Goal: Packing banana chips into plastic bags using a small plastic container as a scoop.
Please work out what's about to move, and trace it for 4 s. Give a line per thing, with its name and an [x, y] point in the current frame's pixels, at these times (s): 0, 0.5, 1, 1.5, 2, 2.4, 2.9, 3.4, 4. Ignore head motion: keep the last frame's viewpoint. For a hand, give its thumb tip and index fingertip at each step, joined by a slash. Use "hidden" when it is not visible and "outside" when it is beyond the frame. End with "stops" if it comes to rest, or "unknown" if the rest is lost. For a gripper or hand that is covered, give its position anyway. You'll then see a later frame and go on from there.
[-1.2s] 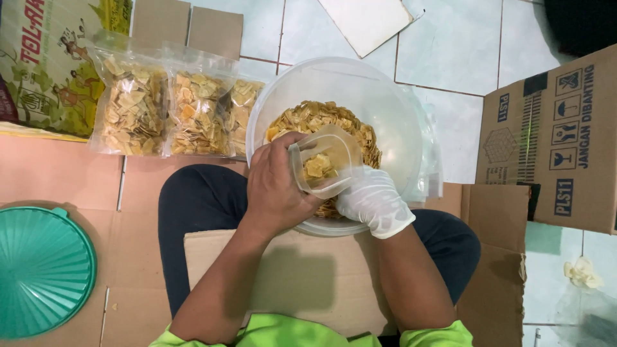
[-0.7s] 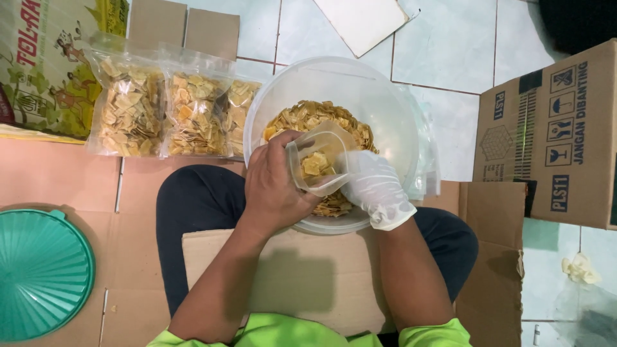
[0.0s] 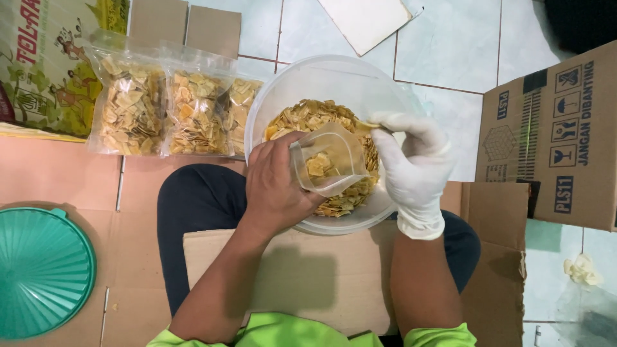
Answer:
right hand: [367, 130]/[383, 118] [383, 132]/[375, 111] [339, 201]/[342, 188] [348, 197]/[344, 184] [334, 178]/[334, 177] [334, 153]/[325, 144] [369, 126]/[384, 96] [370, 163]/[390, 126] [338, 205]/[342, 191]

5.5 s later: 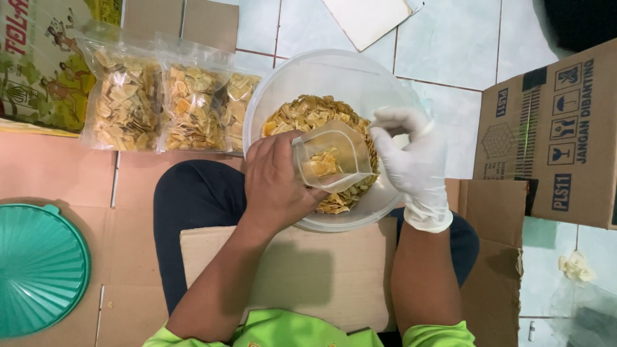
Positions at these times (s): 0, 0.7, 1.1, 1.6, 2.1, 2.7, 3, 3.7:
right hand: [370, 131]/[374, 115] [359, 149]/[342, 119] [338, 204]/[341, 189] [335, 198]/[339, 187] [339, 187]/[343, 182] [370, 139]/[389, 117] [383, 127]/[384, 108] [336, 199]/[346, 188]

